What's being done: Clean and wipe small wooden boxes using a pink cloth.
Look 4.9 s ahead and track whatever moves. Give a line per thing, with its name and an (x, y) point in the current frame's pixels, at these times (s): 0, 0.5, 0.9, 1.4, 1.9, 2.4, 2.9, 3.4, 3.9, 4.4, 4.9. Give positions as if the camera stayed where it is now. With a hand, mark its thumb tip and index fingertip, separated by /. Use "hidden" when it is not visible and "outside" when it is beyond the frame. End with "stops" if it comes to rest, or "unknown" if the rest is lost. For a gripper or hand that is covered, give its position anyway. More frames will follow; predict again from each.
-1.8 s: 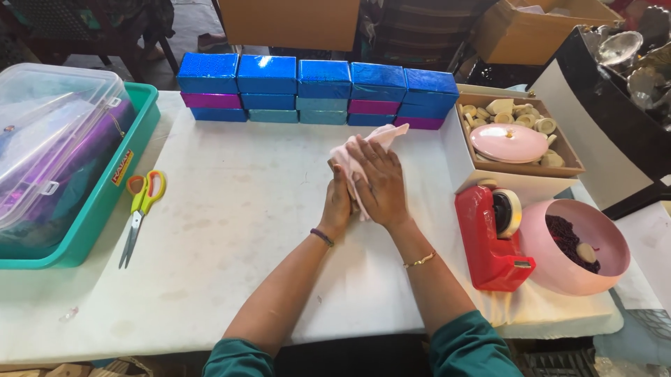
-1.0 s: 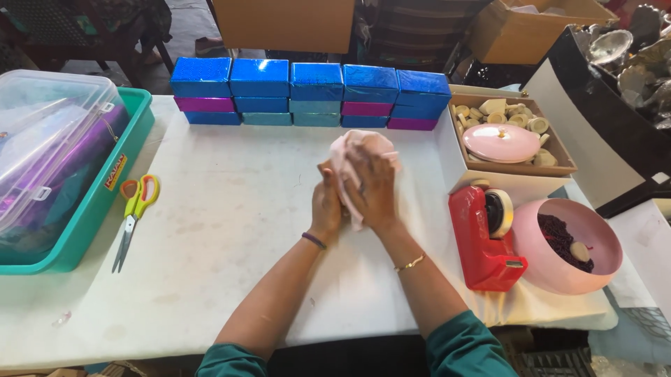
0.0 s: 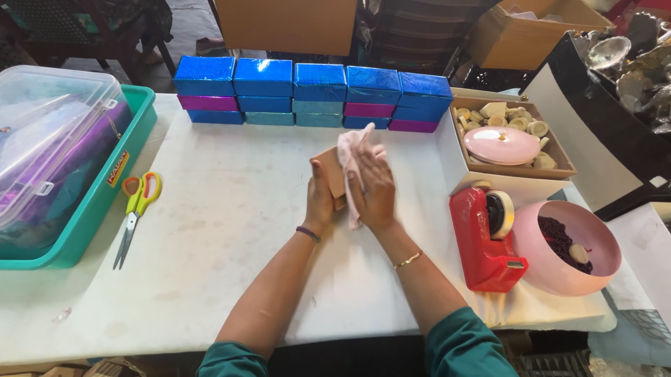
small hinged wooden box: (338, 174) (339, 175) (335, 174) (331, 167) (358, 183) (341, 175) (338, 178) (343, 177) (349, 177) (351, 175) (344, 173)
pink cloth: (358, 162) (354, 164) (339, 159) (347, 171) (370, 182) (360, 158) (346, 163) (341, 166) (347, 168) (334, 172) (341, 172)
left hand: (314, 166)/(343, 165) (317, 168)/(345, 164) (297, 162)/(326, 148) (297, 161)/(329, 156) (342, 180)/(361, 199) (311, 167)/(340, 159) (314, 171)/(329, 152) (322, 175)/(335, 151) (336, 181)/(340, 156) (321, 169)/(334, 160) (317, 170)/(330, 157)
right hand: (352, 171)/(354, 148) (348, 167)/(348, 141) (324, 193)/(322, 168) (345, 183)/(347, 180) (377, 158)/(378, 153) (356, 167)/(358, 139) (345, 176)/(341, 148) (339, 185)/(338, 151) (344, 183)/(344, 150) (335, 189)/(331, 160) (341, 185)/(342, 155)

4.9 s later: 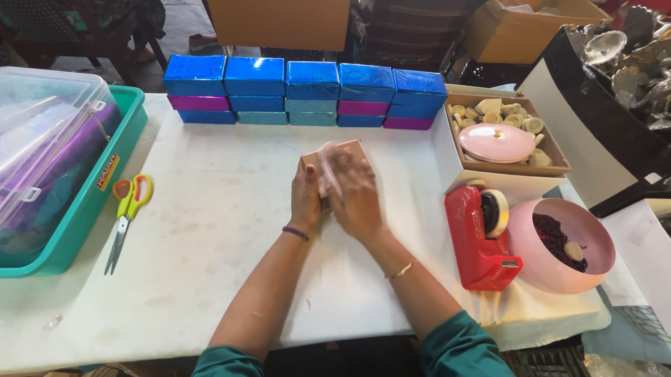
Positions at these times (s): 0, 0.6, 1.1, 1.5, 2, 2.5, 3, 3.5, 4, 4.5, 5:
small hinged wooden box: (333, 171) (317, 166) (317, 169) stops
pink cloth: (330, 170) (309, 178) (333, 172) (334, 177) (346, 187) (346, 188) (322, 185) (313, 188) (310, 190) (333, 187) (342, 189)
left hand: (306, 168)/(320, 155) (279, 156)/(296, 150) (284, 159)/(294, 149) (287, 157)/(305, 150) (290, 158)/(307, 153) (293, 158)/(308, 156) (292, 159)/(313, 159) (295, 160)/(315, 163) (292, 160)/(313, 161) (287, 159)/(306, 159) (289, 159)/(306, 157)
right hand: (331, 183)/(331, 152) (311, 198)/(305, 171) (343, 180)/(335, 175) (345, 184)/(336, 172) (344, 185)/(339, 171) (342, 187)/(336, 175) (329, 196)/(320, 184) (319, 203)/(312, 191) (311, 206)/(310, 194) (328, 190)/(328, 178) (345, 183)/(340, 168)

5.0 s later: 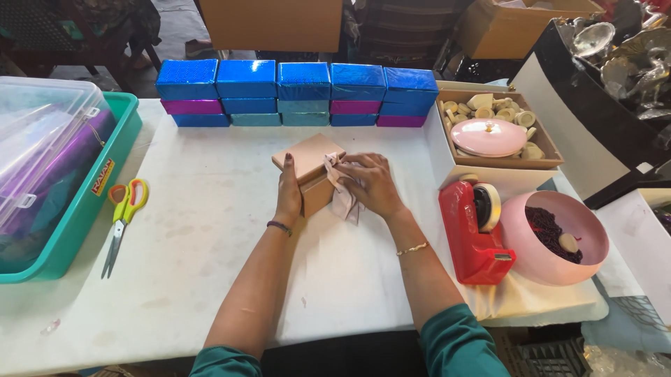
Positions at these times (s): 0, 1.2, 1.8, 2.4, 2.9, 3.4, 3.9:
pink cloth: (340, 186) (317, 197) (314, 199) (325, 193) (343, 188) (342, 191) (327, 196)
right hand: (342, 180)/(337, 165) (316, 200)/(314, 187) (312, 204)/(311, 193) (324, 198)/(326, 184) (343, 183)/(344, 167) (338, 187)/(340, 170) (327, 198)/(326, 184)

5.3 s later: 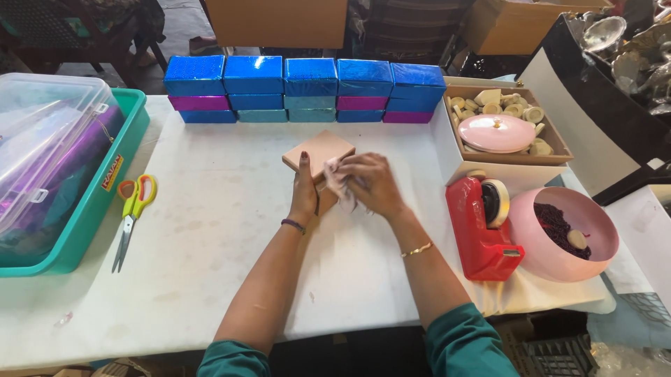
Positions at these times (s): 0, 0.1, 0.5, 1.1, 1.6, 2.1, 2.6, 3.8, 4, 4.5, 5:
pink cloth: (339, 181) (350, 180) (323, 190) (340, 183) (340, 184) (337, 191) (327, 192) (322, 190) (352, 180) (309, 167) (340, 158)
left hand: (301, 155)/(318, 152) (303, 155)/(316, 153) (295, 153)/(318, 153) (298, 153)/(317, 152) (300, 153)/(317, 152) (300, 153)/(318, 152) (301, 154)/(320, 153) (295, 154)/(317, 153) (305, 155)/(326, 149) (289, 154)/(324, 144) (321, 161)/(339, 149)
right hand: (346, 180)/(340, 171) (356, 170)/(350, 161) (326, 190)/(322, 182) (341, 176)/(338, 170) (339, 178)/(339, 172) (335, 185)/(332, 179) (326, 193)/(324, 181) (324, 191)/(320, 182) (349, 169)/(348, 157) (319, 189)/(312, 162) (341, 168)/(343, 132)

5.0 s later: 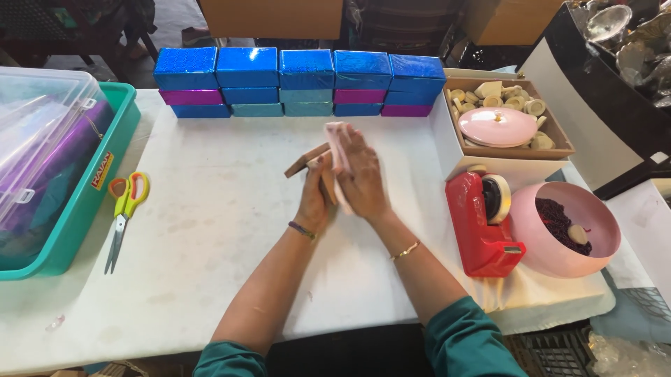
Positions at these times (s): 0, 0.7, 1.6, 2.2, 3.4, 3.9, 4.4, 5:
small hinged wooden box: (324, 165) (322, 162) (326, 170) (322, 158) (327, 162) (324, 159) (313, 154) (317, 157)
pink cloth: (339, 154) (317, 155) (342, 161) (365, 172) (370, 171) (369, 170) (363, 175) (365, 174)
left hand: (319, 157)/(338, 145) (301, 153)/(326, 143) (329, 164)/(338, 152) (310, 162)/(316, 145) (315, 164)/(315, 148) (310, 161)/(310, 145) (299, 158)/(299, 142) (303, 159)/(304, 144)
right hand: (339, 165)/(342, 128) (321, 181)/(317, 150) (345, 158)/(342, 136) (361, 150)/(353, 154) (359, 148)/(356, 149) (359, 150)/(356, 151) stops

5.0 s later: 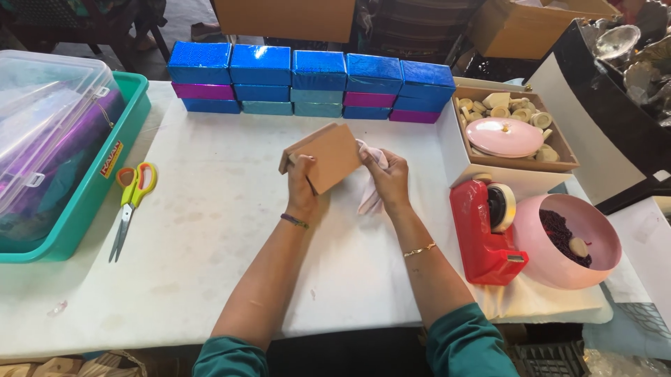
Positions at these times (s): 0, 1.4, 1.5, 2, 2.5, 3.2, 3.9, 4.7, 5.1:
small hinged wooden box: (325, 157) (340, 164) (333, 159) (321, 153) (328, 156) (338, 139) (334, 159) (330, 152) (337, 159)
pink cloth: (372, 176) (376, 171) (369, 173) (348, 147) (355, 156) (354, 190) (396, 154) (330, 158) (344, 153)
left hand: (311, 158)/(312, 143) (328, 165)/(327, 151) (317, 159)/(318, 146) (305, 148)/(319, 137) (320, 149)/(332, 136) (327, 155)/(307, 132) (316, 150)/(323, 149) (317, 148)/(326, 147) (324, 150)/(330, 154)
right hand: (362, 152)/(361, 156) (368, 148)/(358, 144) (360, 153)/(356, 144) (346, 180)/(344, 139) (350, 183)/(354, 147) (358, 152)/(352, 156) (410, 132)/(411, 127) (324, 179)/(321, 173) (336, 172)/(340, 169)

